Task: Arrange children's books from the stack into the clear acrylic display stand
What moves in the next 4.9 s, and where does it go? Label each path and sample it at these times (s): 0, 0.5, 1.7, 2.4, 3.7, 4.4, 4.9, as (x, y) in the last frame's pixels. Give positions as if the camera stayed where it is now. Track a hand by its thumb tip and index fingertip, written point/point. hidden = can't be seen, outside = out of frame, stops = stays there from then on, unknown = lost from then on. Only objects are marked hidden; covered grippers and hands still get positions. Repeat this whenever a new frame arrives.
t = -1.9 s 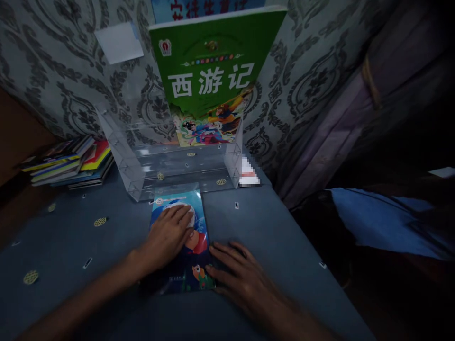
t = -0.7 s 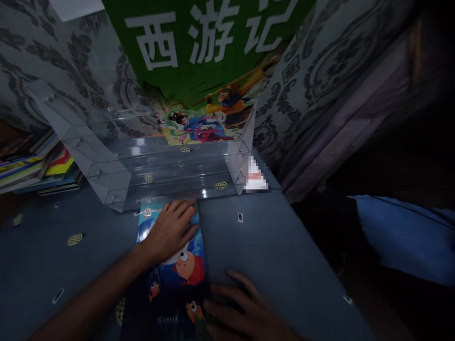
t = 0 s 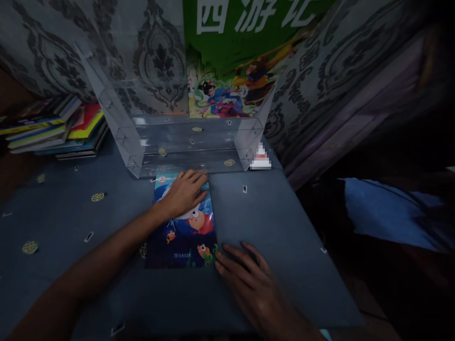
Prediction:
left hand: (207, 190)/(207, 184) (208, 194)/(207, 183) (209, 266)/(212, 221) (204, 276)/(215, 266) (162, 275)/(175, 270) (167, 205)/(168, 192) (156, 193)/(152, 180)
right hand: (228, 276)/(211, 264) (228, 278)/(209, 264) (228, 281)/(212, 270) (232, 279)/(215, 267) (217, 275)/(205, 272) (187, 200)/(194, 177) (189, 200)/(193, 178)

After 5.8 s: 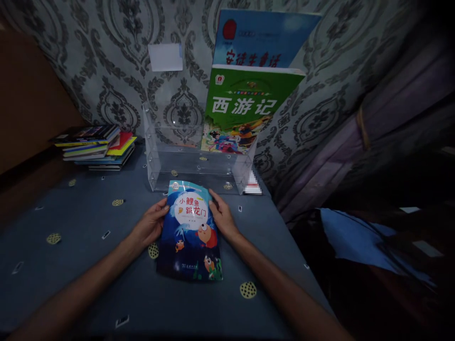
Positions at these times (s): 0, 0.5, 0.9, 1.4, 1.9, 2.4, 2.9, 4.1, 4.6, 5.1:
blue children's book with carp cover: (189, 229) (190, 231) (193, 233) (188, 230) (199, 226) (196, 218) (192, 218) (184, 207) (111, 105) outside
left hand: (173, 207)/(175, 198) (173, 207)/(176, 198) (174, 209)/(179, 199) (171, 206)/(178, 202) (156, 217)/(164, 212) (161, 212)/(169, 211) (169, 222)/(172, 215) (164, 216)/(165, 206) (127, 146)/(126, 141) (136, 20)/(126, 3)
right hand: (208, 200)/(207, 189) (217, 189)/(214, 192) (218, 188)/(215, 191) (213, 226)/(201, 222) (228, 230)/(213, 221) (224, 226)/(215, 231) (218, 224)/(208, 218) (214, 207)/(206, 203) (171, 118)/(172, 122) outside

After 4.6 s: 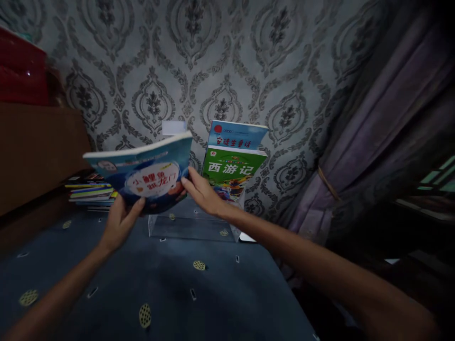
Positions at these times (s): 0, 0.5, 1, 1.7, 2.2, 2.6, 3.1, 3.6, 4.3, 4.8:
blue children's book with carp cover: (148, 177) (180, 106) (214, 104) (229, 131) (237, 141) (231, 141) (231, 142) (230, 141) (221, 141) (226, 145)
left hand: (144, 197)/(141, 190) (169, 132)/(162, 118) (200, 119)/(195, 113) (205, 139)/(206, 151) (208, 151)/(207, 165) (208, 158)/(209, 167) (208, 155)/(208, 165) (205, 150)/(206, 163) (203, 159)/(203, 173) (199, 170)/(199, 171)
right hand: (180, 179)/(180, 180) (206, 117)/(206, 121) (236, 114)/(236, 122) (247, 141)/(248, 148) (256, 144)/(248, 156) (248, 158)/(244, 156) (240, 169)/(235, 164) (237, 180)/(229, 167) (235, 180)/(228, 173) (235, 178)/(235, 169)

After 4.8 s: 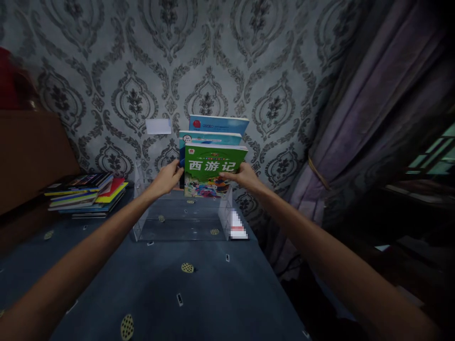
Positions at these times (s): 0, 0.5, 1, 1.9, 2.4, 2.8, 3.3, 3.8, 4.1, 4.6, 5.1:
left hand: (182, 168)/(183, 170) (184, 181)/(190, 170) (184, 180)/(191, 175) (186, 180)/(187, 173) (190, 177)/(190, 171) (191, 160)/(190, 157) (190, 161)/(189, 158) (191, 161)/(190, 158) (191, 176)/(189, 174) stops
right hand: (218, 174)/(219, 165) (221, 176)/(224, 163) (220, 178)/(223, 165) (222, 179)/(225, 168) (225, 174)/(226, 165) (239, 147)/(233, 143) (237, 148)/(233, 146) (236, 149)/(233, 150) (229, 165)/(229, 170) (238, 170)/(226, 166) (236, 171)/(226, 169)

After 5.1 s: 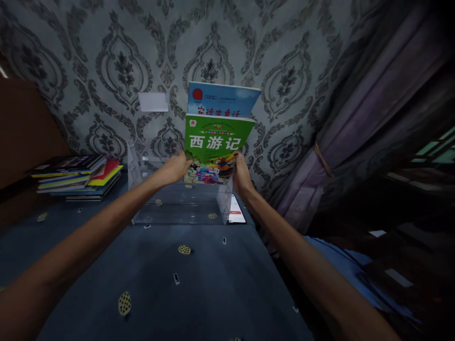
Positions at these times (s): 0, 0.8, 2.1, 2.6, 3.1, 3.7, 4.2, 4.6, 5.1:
left hand: (191, 161)/(188, 160) (192, 146)/(184, 133) (176, 147)/(180, 140) (183, 168)/(185, 169) (182, 171)/(185, 166) (185, 144)/(185, 125) (189, 121)/(190, 125) (188, 119)/(190, 125) (182, 133)/(181, 130)

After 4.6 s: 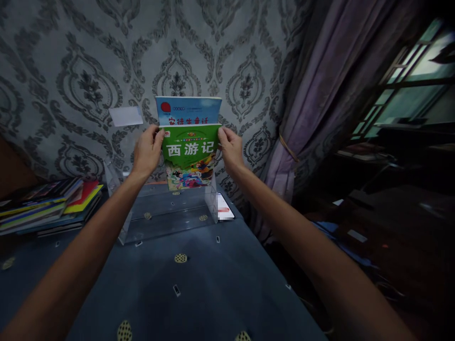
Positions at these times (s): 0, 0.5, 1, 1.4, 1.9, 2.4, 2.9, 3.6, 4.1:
left hand: (162, 130)/(165, 136) (158, 145)/(157, 141) (165, 245)/(169, 236) (164, 253)/(169, 251) (172, 264)/(177, 266) (173, 272)/(181, 268) (170, 269)/(178, 267) (169, 263)/(175, 265) (146, 246)/(153, 246)
right hand: (218, 127)/(210, 130) (225, 166)/(216, 167) (196, 230)/(190, 234) (190, 241)/(186, 247) (190, 240)/(188, 243) (189, 236)/(193, 240) (189, 237)/(193, 240) (191, 239)/(191, 244) (191, 240)/(191, 244)

